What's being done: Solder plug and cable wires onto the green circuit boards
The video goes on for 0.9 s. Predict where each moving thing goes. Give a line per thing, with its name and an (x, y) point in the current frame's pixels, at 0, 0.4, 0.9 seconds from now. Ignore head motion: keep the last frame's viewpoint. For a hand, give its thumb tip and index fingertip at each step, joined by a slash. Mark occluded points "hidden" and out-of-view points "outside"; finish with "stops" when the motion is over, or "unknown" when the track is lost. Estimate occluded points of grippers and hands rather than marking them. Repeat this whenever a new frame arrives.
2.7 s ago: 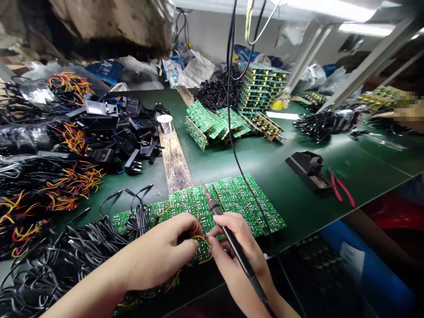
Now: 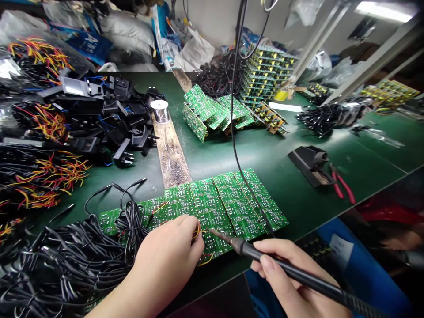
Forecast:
black soldering iron: (284, 267) (285, 266) (232, 248)
right hand: (264, 254)/(256, 247) (269, 256)/(259, 247) (220, 234)/(212, 222)

